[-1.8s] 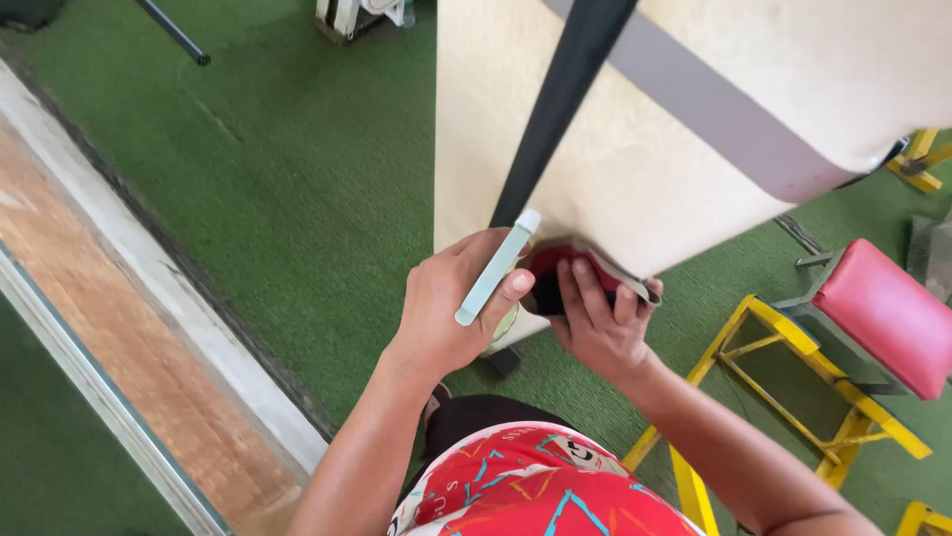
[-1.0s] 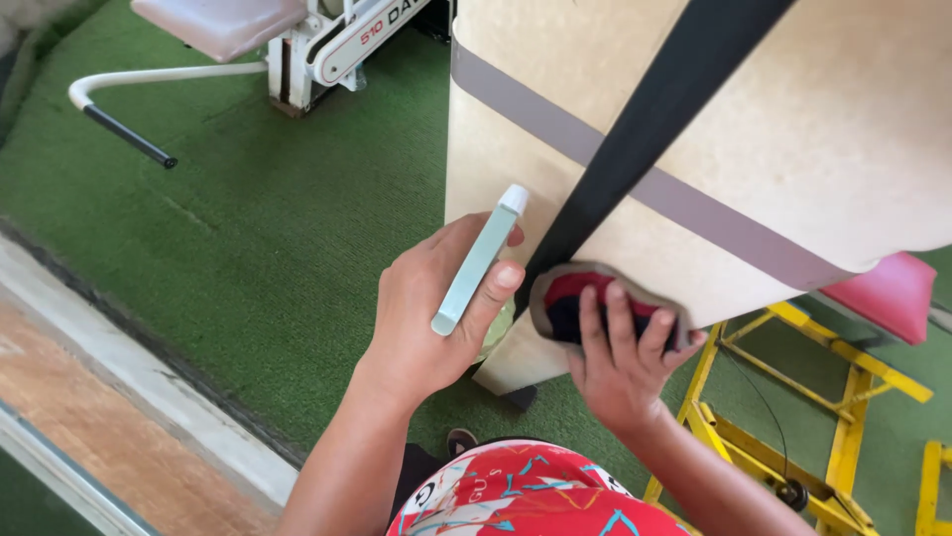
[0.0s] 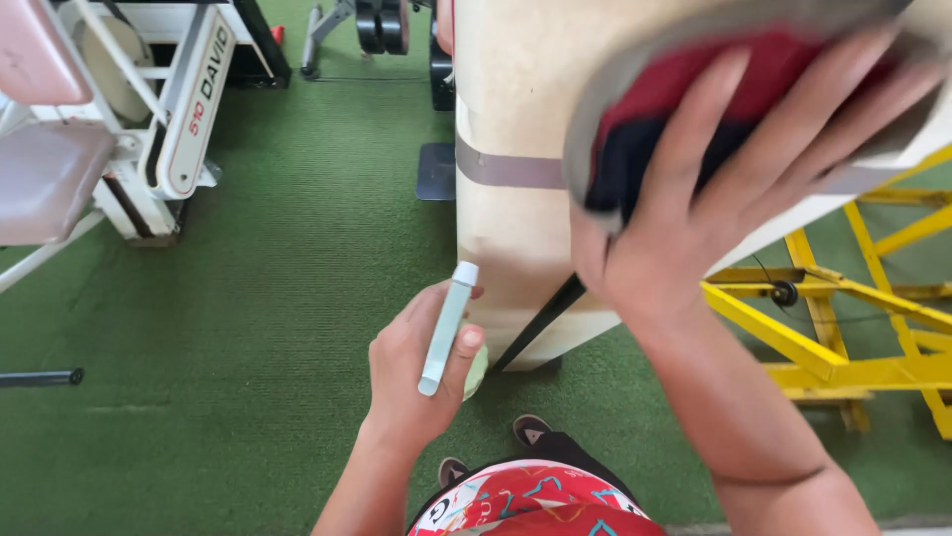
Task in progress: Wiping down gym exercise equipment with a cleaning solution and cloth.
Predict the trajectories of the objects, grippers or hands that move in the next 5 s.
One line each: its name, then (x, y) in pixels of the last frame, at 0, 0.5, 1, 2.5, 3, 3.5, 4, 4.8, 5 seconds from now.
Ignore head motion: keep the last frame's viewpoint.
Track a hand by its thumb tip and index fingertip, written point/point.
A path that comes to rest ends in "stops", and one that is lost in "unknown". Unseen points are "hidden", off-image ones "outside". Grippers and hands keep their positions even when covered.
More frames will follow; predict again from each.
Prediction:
pale green spray bottle: (454, 342) (416, 344) (473, 354) (424, 389) (465, 397) (509, 390) (505, 379) (440, 359) (415, 342)
red, black and grey cleaning cloth: (729, 112) (534, 304) (627, 254) (468, 292) (602, 253) (541, 320) (777, 184) (561, 235) (515, 274)
left hand: (483, 321)/(471, 283) (440, 320)/(436, 300) (503, 339)/(484, 333) (445, 367)/(449, 350) (491, 380)/(489, 365) (530, 375)/(524, 358) (520, 365)/(514, 346) (458, 346)/(457, 334) (435, 330)/(438, 320)
right hand: (594, 206)/(727, 95) (520, 312)/(498, 294) (577, 282)/(620, 232) (455, 294)/(439, 273) (554, 262)/(590, 220) (537, 327)/(527, 308) (676, 215)/(812, 170) (496, 240)/(556, 211) (467, 277)/(530, 273)

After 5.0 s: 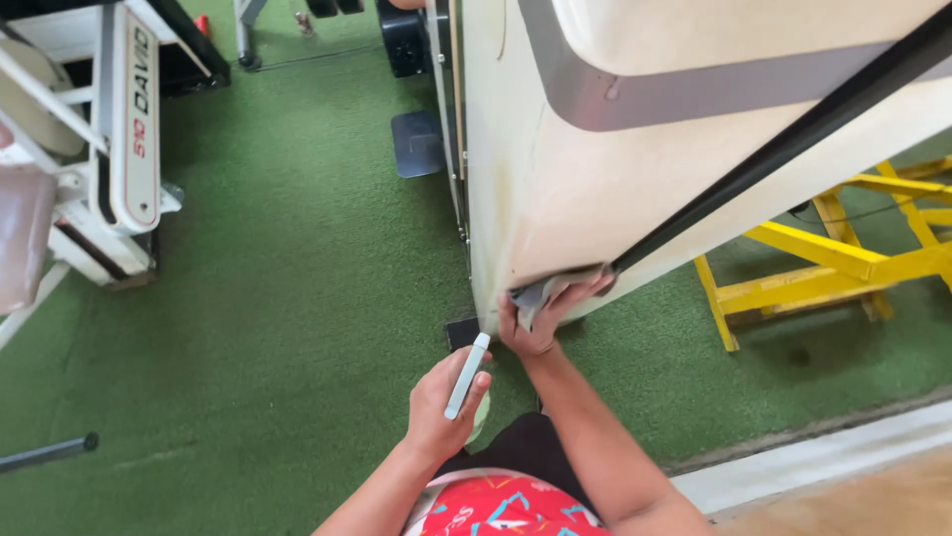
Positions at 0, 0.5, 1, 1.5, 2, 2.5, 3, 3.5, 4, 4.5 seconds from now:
pale green spray bottle: (469, 387) (426, 368) (441, 364) (484, 348) (534, 325) (562, 309) (569, 315) (614, 324) (610, 346) (609, 349)
red, black and grey cleaning cloth: (558, 289) (539, 315) (535, 324) (646, 254) (596, 297) (753, 134) (626, 278) outside (611, 273) outside
left hand: (488, 371)/(483, 355) (446, 359)/(447, 339) (459, 358)/(462, 340) (505, 343)/(507, 326) (555, 320)/(553, 307) (583, 294)/(577, 287) (588, 305)/(581, 289) (653, 305)/(622, 280) (646, 330)/(612, 289) (661, 332)/(609, 276)
right hand: (502, 300)/(578, 289) (546, 314)/(531, 286) (548, 317)/(535, 295) (623, 255)/(608, 221) (617, 288)/(594, 273) (676, 169)/(798, 131) (620, 265)/(589, 253) (766, 143)/outside (578, 291)/(575, 270) (760, 53)/outside

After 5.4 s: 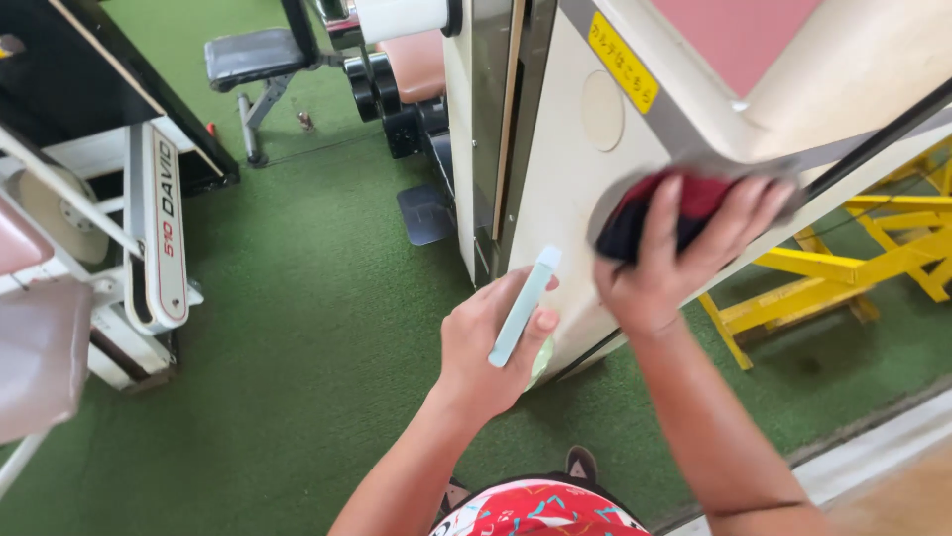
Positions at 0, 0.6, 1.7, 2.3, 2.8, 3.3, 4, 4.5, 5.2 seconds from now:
pale green spray bottle: (528, 320) (472, 251) (449, 123) (446, 127) (443, 135) (427, 134) (424, 222) (428, 278) (403, 259)
red, black and grey cleaning cloth: (684, 211) (606, 274) (684, 143) (588, 283) (569, 186) (613, 111) (519, 274) (511, 286) (486, 244)
left hand: (558, 303)/(549, 279) (493, 240)/(510, 228) (448, 88)/(491, 134) (455, 101)/(483, 140) (458, 112)/(480, 145) (438, 110)/(465, 147) (440, 218)/(455, 235) (457, 275)/(454, 282) (431, 252)/(428, 261)
right hand: (622, 220)/(678, 172) (589, 281)/(599, 247) (599, 173)/(683, 131) (567, 274)/(591, 248) (549, 186)/(559, 146) (585, 131)/(627, 91) (542, 296)/(545, 270) (533, 300)/(528, 272) (509, 255)/(498, 231)

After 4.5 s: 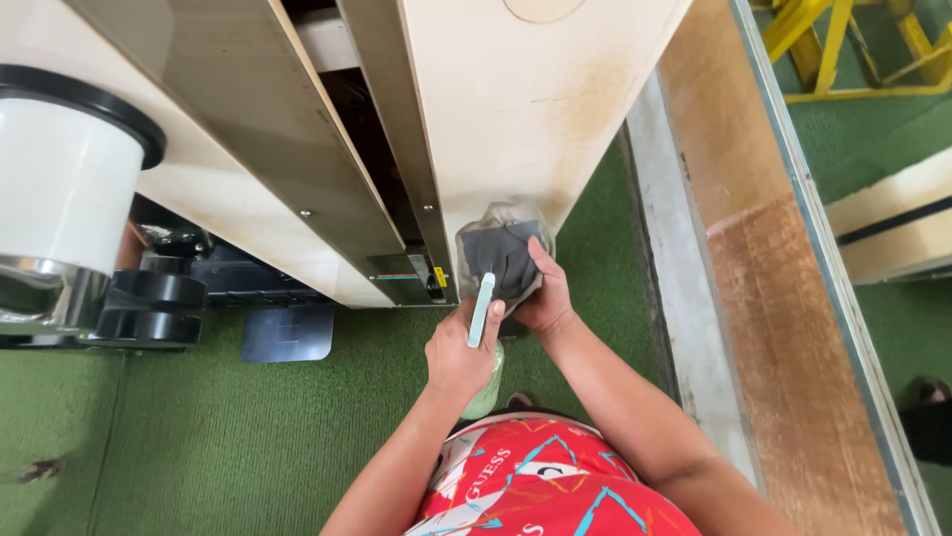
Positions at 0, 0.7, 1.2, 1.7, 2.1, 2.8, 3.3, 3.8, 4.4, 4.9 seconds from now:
pale green spray bottle: (480, 342) (453, 367) (366, 326) (319, 299) (328, 295) (413, 277) (469, 273) (508, 262) (506, 262) (450, 270)
red, black and grey cleaning cloth: (503, 256) (450, 267) (401, 108) (414, 220) outside (523, 12) (522, 213) outside (562, 214) (561, 4)
left hand: (499, 305)/(485, 315) (465, 328)/(457, 339) (377, 288)/(385, 288) (335, 259)/(350, 263) (343, 257)/(364, 264) (429, 239)/(438, 251) (488, 238)/(488, 246) (527, 226)/(523, 236) (521, 224)/(517, 233) (457, 230)/(461, 241)
right hand: (532, 237)/(490, 234) (479, 244)/(436, 250) (390, 147)/(385, 69) (407, 239)/(383, 207) (330, 21)/outside (472, 29)/outside (486, 224)/(499, 197) outside (523, 226)/(561, 191) (481, 62)/outside

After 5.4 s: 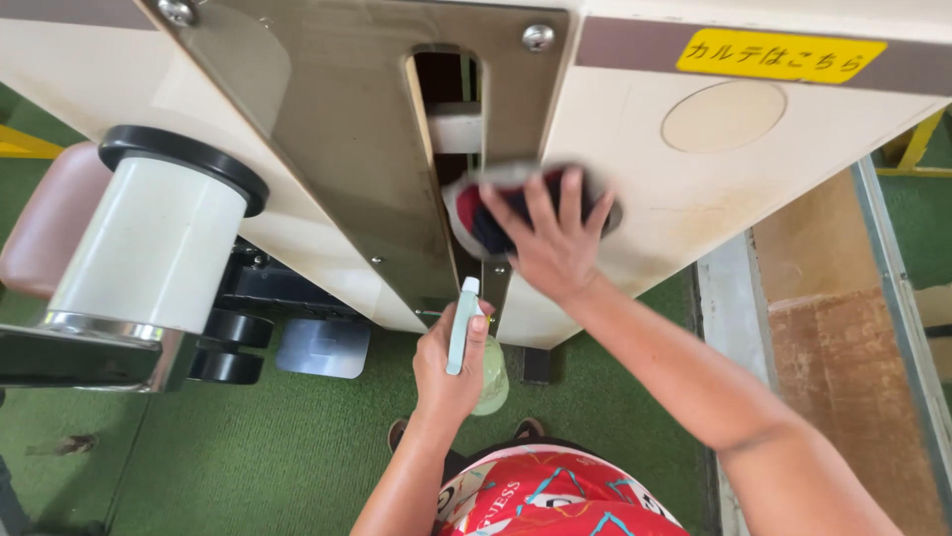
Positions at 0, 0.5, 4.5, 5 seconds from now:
pale green spray bottle: (473, 350) (372, 331) (288, 158) (264, 165)
red, black and grey cleaning cloth: (524, 208) (425, 169) hidden hidden
left hand: (481, 314)/(484, 314) (373, 294)/(389, 293) (248, 55)/(323, 111) (207, 70)/(289, 96)
right hand: (492, 225)/(486, 186) (427, 180)/(386, 147) unknown

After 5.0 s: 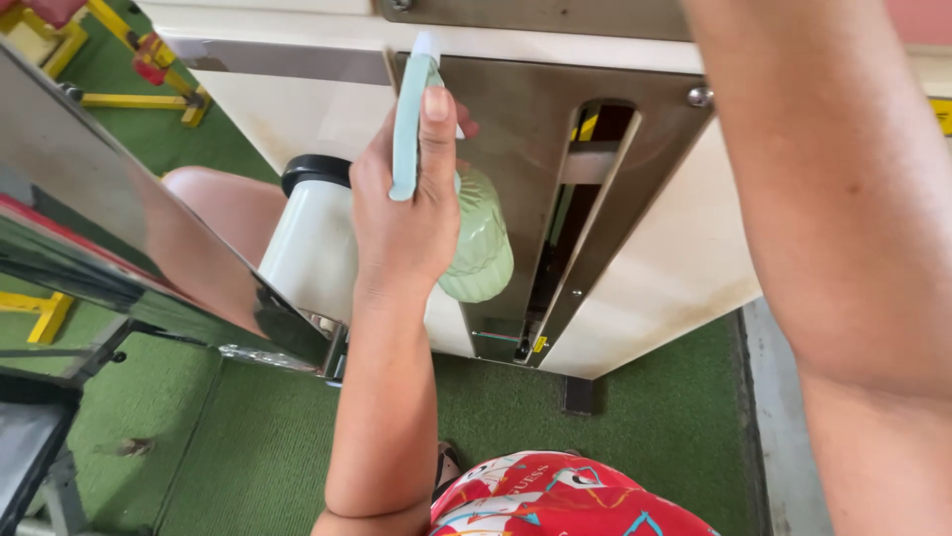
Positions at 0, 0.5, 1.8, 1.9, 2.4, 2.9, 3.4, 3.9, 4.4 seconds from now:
pale green spray bottle: (443, 182) (446, 301) (416, 383) (415, 384) (425, 405) (424, 399) (421, 402) (413, 426) (408, 441)
red, black and grey cleaning cloth: hidden hidden hidden hidden (410, 274) (398, 287) (408, 212) hidden hidden
left hand: (437, 96)/(462, 121) (445, 260)/(462, 255) (413, 342)/(419, 337) (413, 343)/(416, 339) (424, 368)/(404, 347) (424, 360)/(411, 351) (421, 365)/(417, 359) (419, 390)/(416, 378) (407, 405)/(404, 393)

